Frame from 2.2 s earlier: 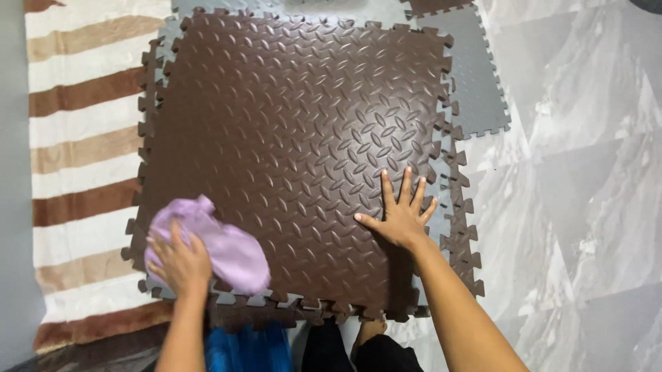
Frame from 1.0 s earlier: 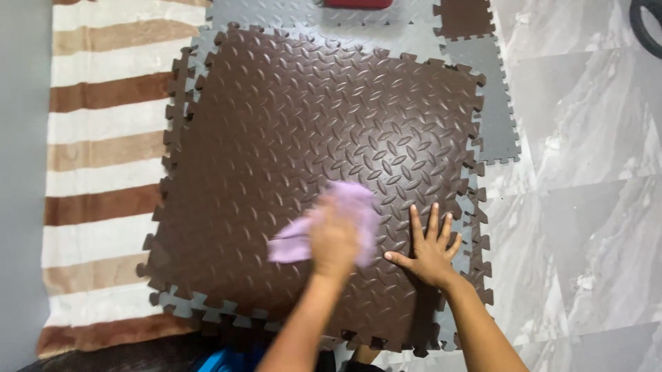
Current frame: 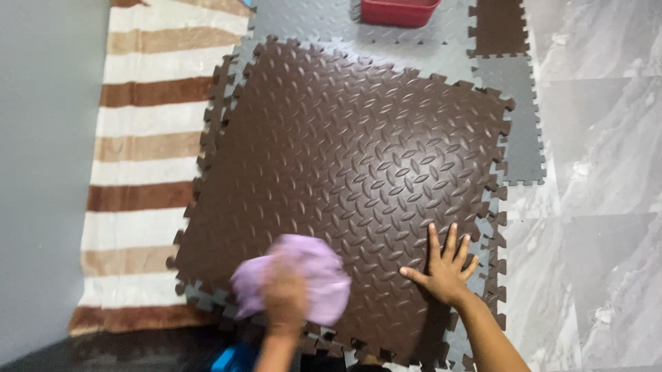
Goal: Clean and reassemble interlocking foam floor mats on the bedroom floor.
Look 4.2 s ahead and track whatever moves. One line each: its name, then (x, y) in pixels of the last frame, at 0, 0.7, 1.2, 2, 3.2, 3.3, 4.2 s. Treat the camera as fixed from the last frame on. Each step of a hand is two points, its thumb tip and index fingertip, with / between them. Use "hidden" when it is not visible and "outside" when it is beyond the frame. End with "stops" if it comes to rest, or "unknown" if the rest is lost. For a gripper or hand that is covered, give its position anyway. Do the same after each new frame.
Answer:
purple cleaning cloth: (294, 279) (369, 221) (357, 96) (287, 249) (331, 227) stops
brown foam floor mat: (341, 196) (341, 196) (341, 196) (324, 196) outside outside outside
left hand: (300, 278)/(300, 261) (380, 221)/(389, 203) (376, 95)/(376, 86) (304, 252)/(295, 230) (399, 228)/(377, 196) (437, 229)/(409, 204) (573, 213)/(552, 212)
right hand: (401, 274)/(433, 226) (396, 275)/(428, 236) (399, 266)/(426, 228) (427, 290)/(462, 282) outside outside outside

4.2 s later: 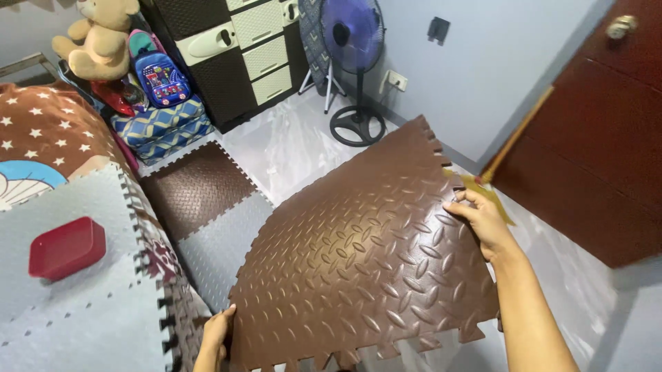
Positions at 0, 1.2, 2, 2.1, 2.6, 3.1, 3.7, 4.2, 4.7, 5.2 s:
brown foam floor mat: (357, 263) (359, 196) (346, 267) (352, 279) (366, 303) (346, 321) (331, 329) (328, 324) (331, 330) (324, 322)
left hand: (233, 307)/(234, 310) (280, 246)/(277, 254) (271, 336)/(256, 347) (273, 352)/(257, 362) outside outside outside outside outside (251, 343)/(236, 353)
right hand: (449, 206)/(450, 204) (397, 127)/(404, 131) (394, 207)/(401, 202) (402, 222)/(406, 212) (414, 252)/(414, 237) (400, 277)/(400, 260) (393, 301)/(394, 283) (398, 307)/(398, 288) (389, 290)/(398, 285) (350, 252)/(353, 240)

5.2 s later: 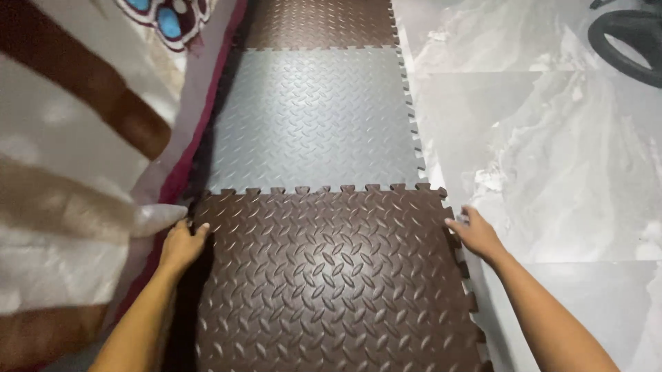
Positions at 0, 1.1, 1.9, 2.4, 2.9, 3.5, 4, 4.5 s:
brown foam floor mat: (329, 287) (331, 261) (329, 271) (330, 261) (336, 276) (332, 302) (334, 309) (327, 307)
gray foam floor mat: (312, 116) (312, 116) (329, 119) (335, 124) (333, 134) stops
left hand: (207, 224)/(186, 220) (245, 219)/(212, 201) (221, 213)/(209, 202) (236, 209)/(220, 200) (239, 229)/(210, 212) (221, 276)/(194, 254) (225, 274)/(198, 251) (224, 272)/(200, 250)
right hand: (446, 221)/(465, 208) (431, 214)/(430, 189) (440, 203)/(444, 195) (434, 211)/(447, 196) (448, 249)/(476, 228) (464, 278)/(468, 275) (464, 278)/(474, 274) (457, 281)/(477, 279)

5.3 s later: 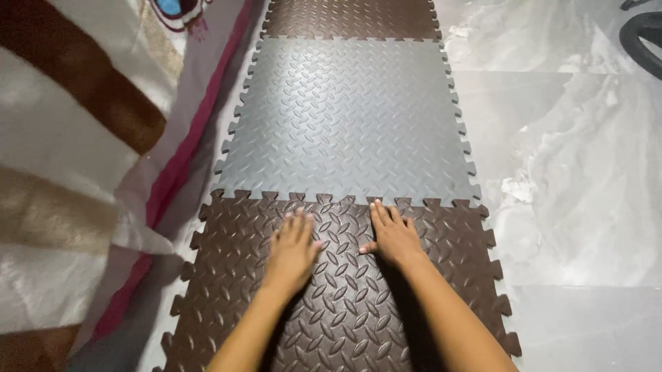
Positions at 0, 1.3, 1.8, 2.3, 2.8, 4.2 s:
brown foam floor mat: (341, 300) (338, 307) (344, 306) (333, 311) (341, 301) (371, 304)
left hand: (319, 242)/(308, 214) (330, 232)/(293, 196) (314, 236)/(281, 196) (292, 233)/(250, 196) (291, 225)/(242, 193) unknown
right hand: (360, 253)/(375, 204) (366, 251)/(415, 206) (384, 255)/(426, 207) (395, 266)/(437, 213) (399, 259)/(440, 214) outside

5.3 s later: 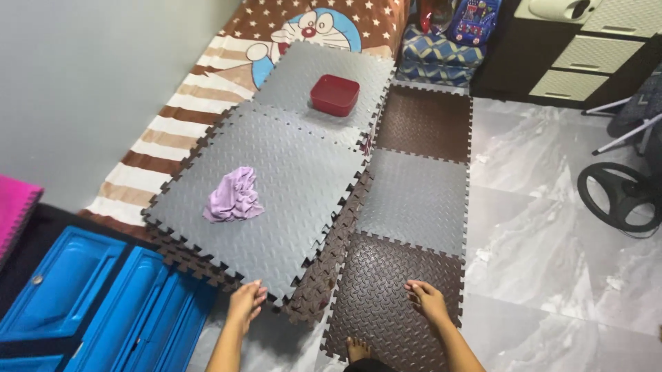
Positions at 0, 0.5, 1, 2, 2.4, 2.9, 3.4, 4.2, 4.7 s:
purple cleaning cloth: (235, 196) (235, 196) (231, 204) (336, 101) (337, 96) (341, 99) (342, 111) (341, 88) (335, 88)
left hand: (257, 284)/(261, 283) (261, 226)/(262, 228) (261, 205)/(255, 203) (331, 59)/(321, 56) (320, 66)/(316, 65) (331, 80)/(329, 75) (330, 93)/(330, 90) (335, 71)/(332, 60) (311, 70)/(314, 68)
right hand: (415, 285)/(407, 283) (398, 241)/(391, 242) (379, 191)/(377, 197) (348, 84)/(341, 79) (356, 79)/(349, 72) (346, 85)/(339, 74) (347, 90)/(339, 83) (341, 53)/(338, 50) (343, 52)/(345, 53)

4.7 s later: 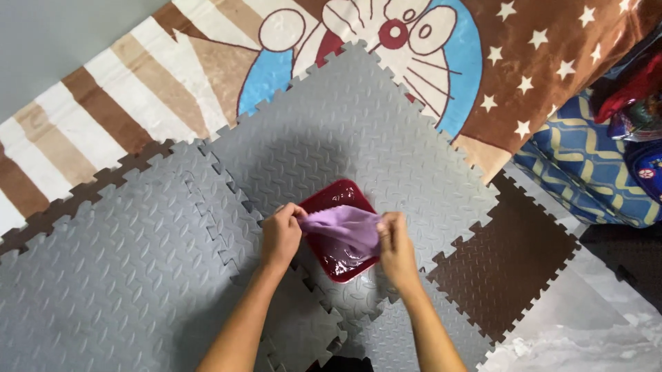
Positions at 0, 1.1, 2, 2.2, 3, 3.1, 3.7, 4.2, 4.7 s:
purple cleaning cloth: (344, 227) (373, 243) (360, 231) (353, 234) (360, 244) (357, 243) (342, 220) (342, 231) (209, 346)
left hand: (294, 217)/(303, 214) (373, 236)/(376, 234) (333, 238)/(338, 215) (338, 240)/(347, 214) (363, 262)/(362, 225) (368, 257)/(360, 224) (338, 201)/(337, 201) (327, 207)/(329, 207) (175, 339)/(188, 319)
right hand: (377, 226)/(380, 225) (355, 244)/(360, 224) (380, 231)/(374, 214) (376, 222)/(367, 222) (356, 219)/(338, 225) (353, 219)/(337, 226) (355, 212)/(349, 216) (356, 214)/(347, 221) (221, 347)/(236, 318)

